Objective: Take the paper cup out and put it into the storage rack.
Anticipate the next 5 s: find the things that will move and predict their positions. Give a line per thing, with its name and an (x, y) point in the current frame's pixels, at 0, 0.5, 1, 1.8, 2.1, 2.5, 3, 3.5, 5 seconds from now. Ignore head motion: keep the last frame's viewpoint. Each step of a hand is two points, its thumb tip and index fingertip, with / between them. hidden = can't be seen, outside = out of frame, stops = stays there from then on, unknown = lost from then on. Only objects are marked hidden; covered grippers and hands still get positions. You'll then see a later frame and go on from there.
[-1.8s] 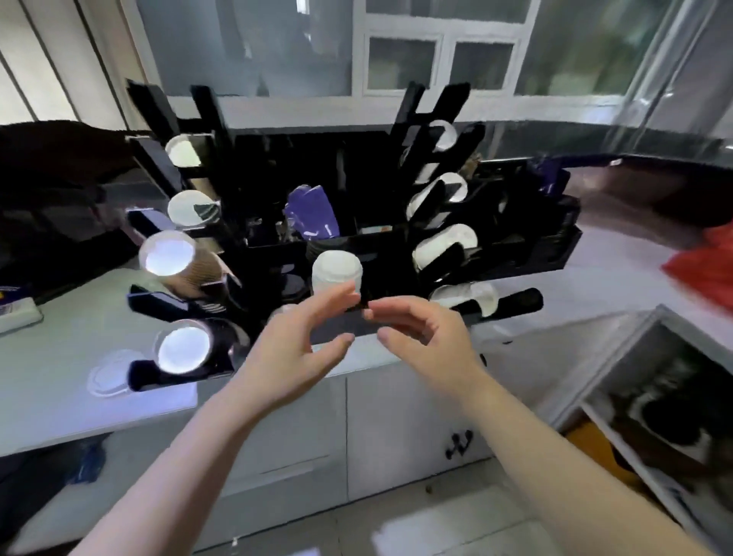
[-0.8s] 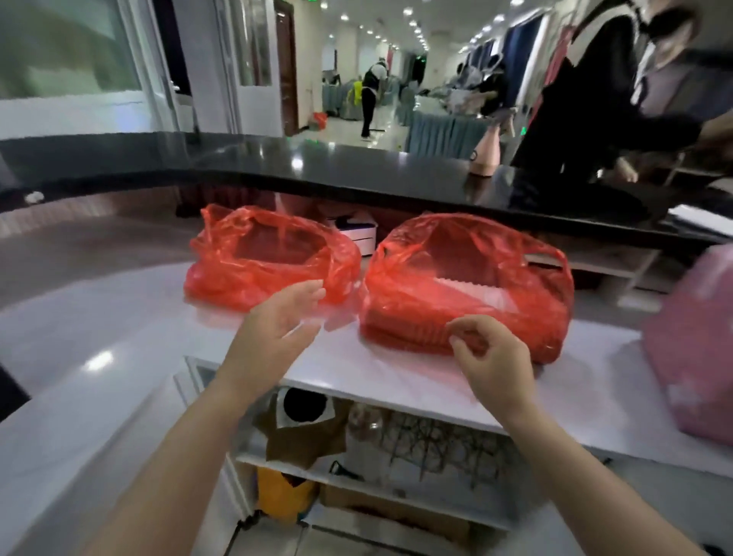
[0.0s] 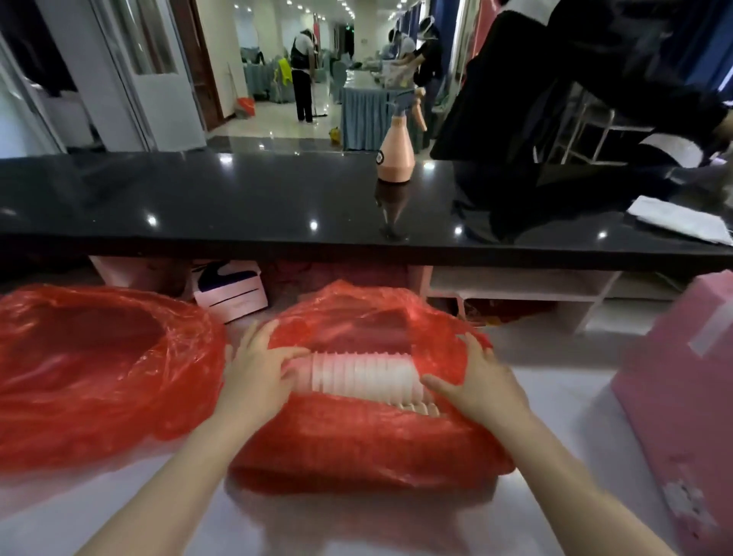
red plastic bag: (369, 395) (369, 419) (363, 428) (362, 439) (367, 456) (366, 459) (369, 453) (371, 456) (356, 450)
tall stack of white paper cups: (361, 376) (361, 376) (361, 376) (361, 376) (361, 376) (365, 386) (358, 368) (362, 378) (226, 344)
left hand: (289, 368)/(310, 343) (291, 402)/(278, 344) (256, 418)/(256, 371) (265, 431)/(263, 384) (262, 434)/(260, 389) (261, 418)/(254, 403) (263, 389)/(254, 362) (265, 396)/(255, 367) (126, 340)/(122, 323)
right hand: (423, 378)/(466, 333) (480, 383)/(476, 369) (486, 368)/(466, 355) (468, 365)/(473, 362) (499, 381)/(481, 384) (423, 392)/(416, 357) (351, 386)/(370, 351) (353, 419)/(357, 350) (421, 340)/(399, 325)

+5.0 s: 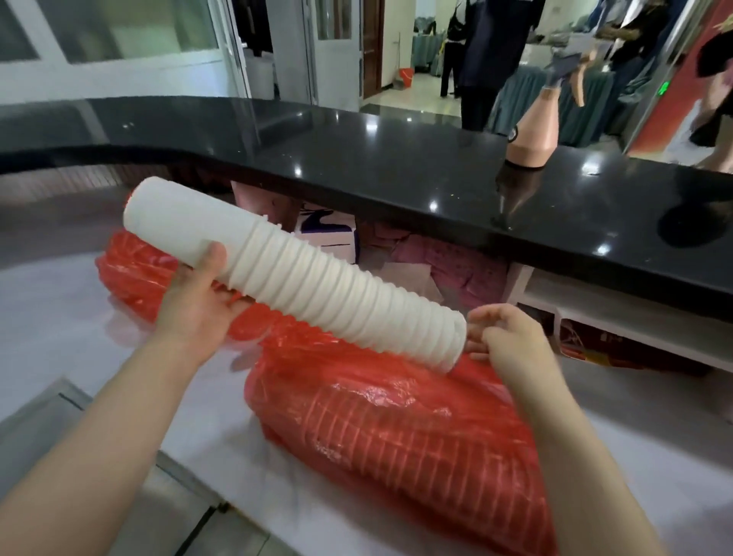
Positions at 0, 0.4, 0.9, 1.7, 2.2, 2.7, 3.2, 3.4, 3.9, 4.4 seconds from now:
tall stack of white paper cups: (298, 277) (13, 285) hidden hidden hidden hidden hidden hidden hidden hidden
left hand: (221, 245)/(225, 232) outside unknown
right hand: (487, 341)/(466, 317) (272, 304)/(267, 281) outside unknown

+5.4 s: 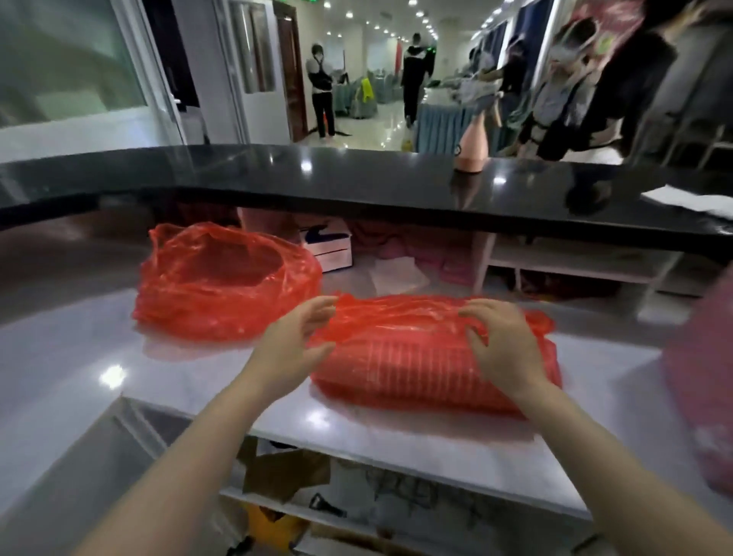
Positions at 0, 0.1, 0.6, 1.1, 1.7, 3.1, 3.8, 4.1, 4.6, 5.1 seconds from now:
red plastic bag: (429, 353) (429, 353) (426, 347) (433, 362) (425, 359) (412, 357) (401, 342) stops
stack of brown paper cups: (424, 370) (424, 370) (424, 370) (424, 370) (424, 370) (456, 368) (435, 309) (385, 286) (250, 302) hidden
left hand: (335, 347)/(340, 298) (351, 364)/(369, 306) (457, 373)/(462, 351) (461, 369)/(474, 349) (370, 349)/(367, 344) (329, 389)/(312, 333) (330, 308)/(323, 280) (334, 267)/(316, 260) (146, 298)/(136, 277) unknown
right hand: (468, 330)/(458, 309) (462, 350)/(476, 303) (520, 389)/(522, 400) (573, 378)/(581, 364) (557, 374)/(565, 385) (536, 373)/(533, 359) (537, 363)/(526, 351) (503, 333)/(491, 322) (387, 312)/(377, 298) outside

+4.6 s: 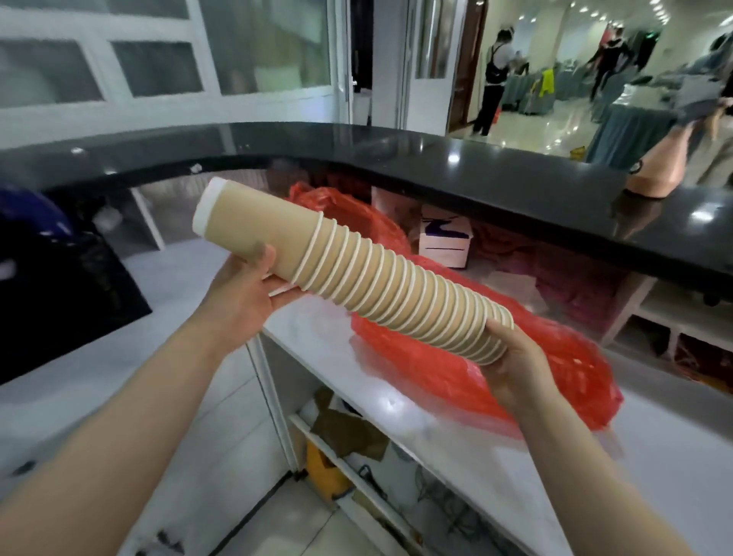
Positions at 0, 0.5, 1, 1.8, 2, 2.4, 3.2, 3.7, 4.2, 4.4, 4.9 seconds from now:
stack of brown paper cups: (357, 273) outside hidden hidden hidden hidden hidden hidden hidden hidden hidden
right hand: (481, 324)/(476, 307) (76, 343)/(86, 317) unknown

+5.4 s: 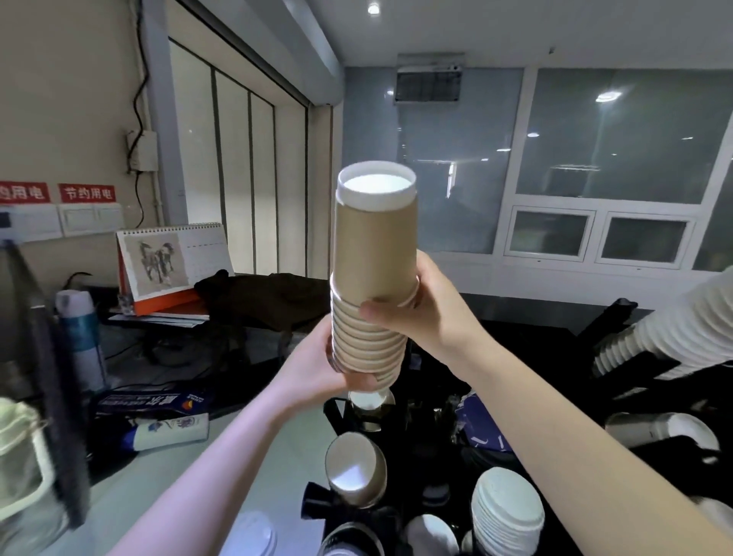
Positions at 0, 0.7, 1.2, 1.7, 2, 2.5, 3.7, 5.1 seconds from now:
tall stack of white paper cups: (673, 330) (673, 330) (673, 330) (673, 330) (673, 330) (673, 330) outside outside
stack of brown paper cups: (373, 281) (375, 332) (372, 333) (370, 360) (370, 360) (441, 394) stops
left hand: (382, 380)/(368, 320) (359, 399)/(358, 347) (354, 400)/(350, 352) (361, 404)/(355, 349) (355, 395)/(349, 335) (446, 365)/(447, 298) outside outside
right hand: (358, 315)/(373, 252) (351, 347)/(384, 283) (346, 345)/(386, 285) (346, 401)/(375, 337) (352, 401)/(373, 340) (471, 365)/(463, 333) outside outside

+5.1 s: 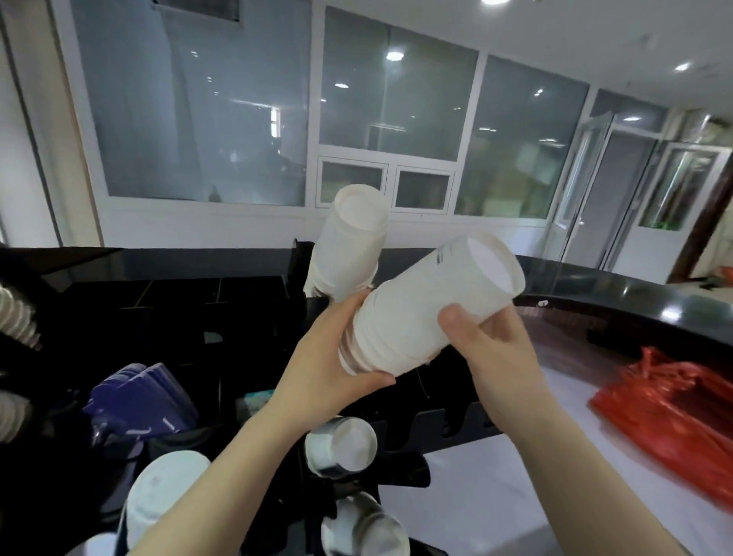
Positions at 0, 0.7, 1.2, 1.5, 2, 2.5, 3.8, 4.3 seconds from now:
tall stack of white paper cups: (347, 246) (347, 246) (347, 246) (348, 247) (349, 248) (336, 281) stops
short stack of white paper cups: (429, 307) (360, 334) (348, 354) stops
short stack of white paper cups: (353, 229) (353, 229) (353, 229) (353, 232) (352, 234) (408, 199) (352, 452) (346, 452)
left hand: (396, 379)/(386, 289) (303, 353)/(297, 299) (290, 344)/(283, 293) (330, 315)/(302, 247) (349, 303)/(321, 247) (368, 297)/(323, 210) (284, 431)/(290, 387) (284, 423)/(294, 384)
right hand: (435, 320)/(440, 278) (351, 341)/(378, 289) (357, 320)/(370, 300) (342, 286)/(369, 236) (328, 282)/(353, 234) (363, 254)/(374, 211) (355, 462)/(366, 398) (355, 455)/(356, 402)

